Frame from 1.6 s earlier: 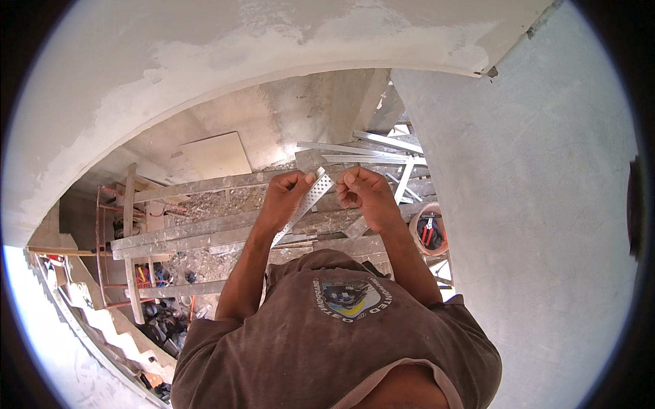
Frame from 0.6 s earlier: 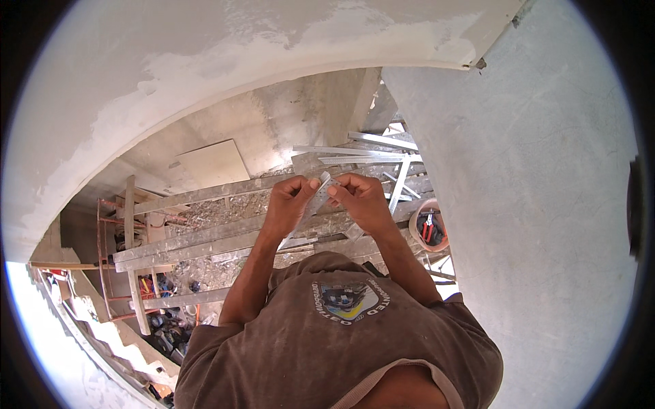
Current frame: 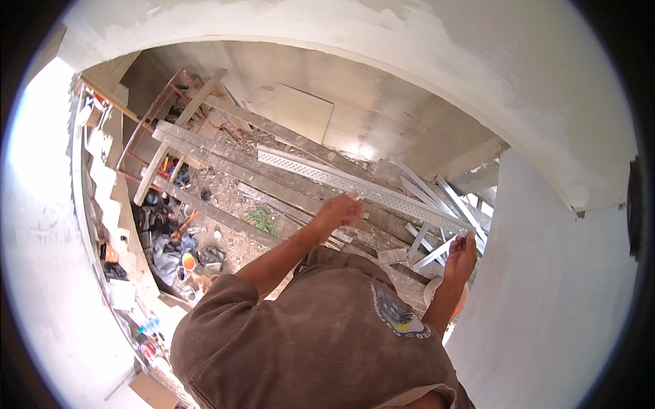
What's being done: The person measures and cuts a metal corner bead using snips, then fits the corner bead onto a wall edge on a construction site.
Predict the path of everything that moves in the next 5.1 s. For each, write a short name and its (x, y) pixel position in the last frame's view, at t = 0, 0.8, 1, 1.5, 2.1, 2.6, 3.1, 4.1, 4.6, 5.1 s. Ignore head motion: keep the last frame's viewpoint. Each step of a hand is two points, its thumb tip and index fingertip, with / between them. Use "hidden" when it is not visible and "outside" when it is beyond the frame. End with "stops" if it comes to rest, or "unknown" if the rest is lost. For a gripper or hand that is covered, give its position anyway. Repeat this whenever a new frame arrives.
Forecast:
perforated metal corner bead: (363, 190) (340, 161) (376, 182) (404, 195) (422, 206) (437, 201) (443, 206) (555, 192) (618, 194) hidden
left hand: (352, 192)/(361, 203) (349, 169)/(348, 147) (378, 187)/(381, 157) (390, 205)/(386, 203) (406, 212)/(397, 210) (419, 208)/(412, 204) (451, 201)/(442, 200) (611, 179)/(614, 187) unknown
right hand: (471, 235)/(469, 233) (412, 221)/(412, 215) (409, 191)/(416, 179) (435, 190)/(437, 185) (454, 202)/(458, 202) (464, 201)/(468, 204) (488, 212)/(489, 203) (467, 240)/(462, 234) (522, 249)/(531, 249) (526, 219)/(521, 205)

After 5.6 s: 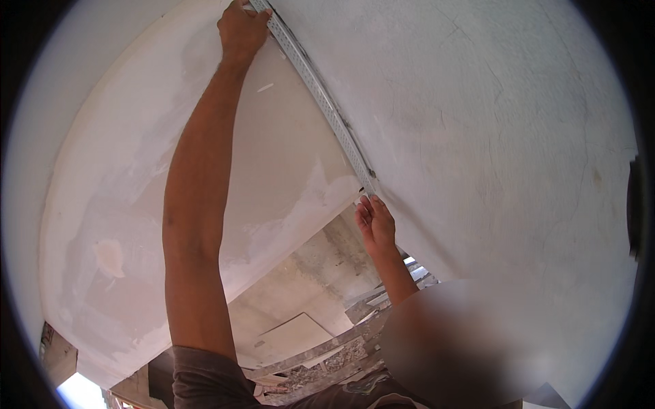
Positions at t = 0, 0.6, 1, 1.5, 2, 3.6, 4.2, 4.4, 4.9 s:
perforated metal corner bead: (319, 94) (322, 92) (324, 98) (332, 107) (324, 103) (308, 71) (320, 63) (309, 72) (309, 78)
left hand: (265, 10)/(246, 1) (271, 17)/outside (269, 17)/outside (274, 15)/outside (282, 19)/outside (273, 20)/outside (277, 12)/outside (273, 15)/outside (279, 21)/outside
right hand: (374, 199)/(370, 197) (374, 186)/(373, 186) (375, 190)/(374, 190) (363, 209)/(373, 189) (339, 208)/(355, 176) outside outside (291, 42)/(281, 17) (325, 136)/(322, 99)

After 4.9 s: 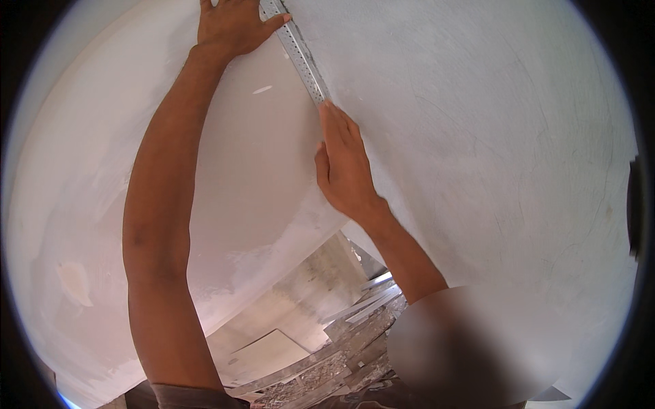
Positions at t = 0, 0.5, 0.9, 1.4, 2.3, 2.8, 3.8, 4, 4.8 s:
perforated metal corner bead: (313, 82) (322, 95) (325, 100) (325, 103) (324, 102) (315, 86) stops
left hand: (287, 16)/outside (297, 93)/(306, 67) (297, 97)/(305, 70) (297, 93)/(307, 66) (300, 93)/(306, 66) (303, 90)/(303, 64) (274, 17)/outside (277, 17)/outside (277, 14)/outside
right hand: (325, 147)/(326, 105) (322, 163)/(326, 124) (340, 160)/(345, 131) (341, 154)/(341, 134) (320, 191)/(328, 160) (320, 189)/(330, 156) (319, 194)/(332, 158) stops

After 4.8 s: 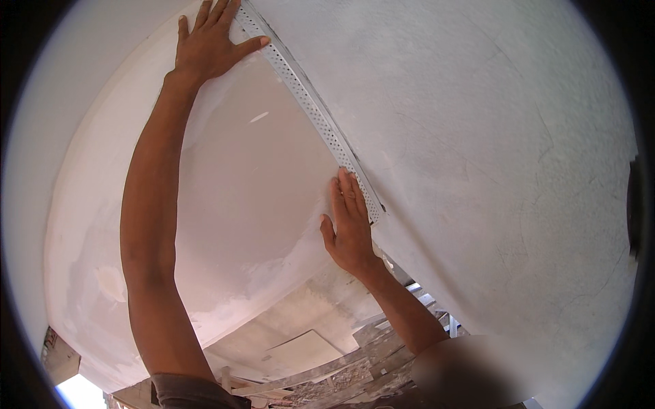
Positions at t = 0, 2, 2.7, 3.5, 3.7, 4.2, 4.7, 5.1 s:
perforated metal corner bead: (310, 104) (423, 259) (406, 346) (453, 342) (437, 340) hidden hidden hidden
right hand: (328, 216)/(337, 179) (423, 316)/(421, 317) (440, 384)/(447, 372) (459, 350)/(464, 338) (429, 353)/(429, 344) (206, 325)/(204, 317) (198, 313)/(200, 306) (191, 365)/(190, 363)

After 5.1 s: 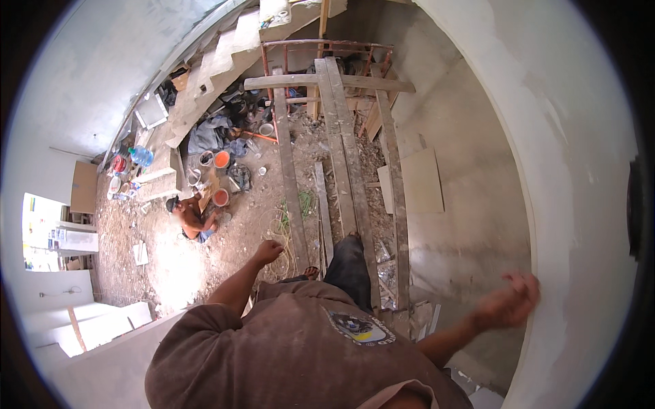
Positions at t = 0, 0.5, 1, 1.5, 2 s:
left hand: (283, 247)/(281, 249) (303, 226)/(301, 228) (284, 235)/(284, 241) (264, 196)/(267, 201) (264, 187)/(267, 190)
right hand: (521, 285)/(522, 276) (441, 105)/(439, 102) (416, 70)/(420, 70) unknown

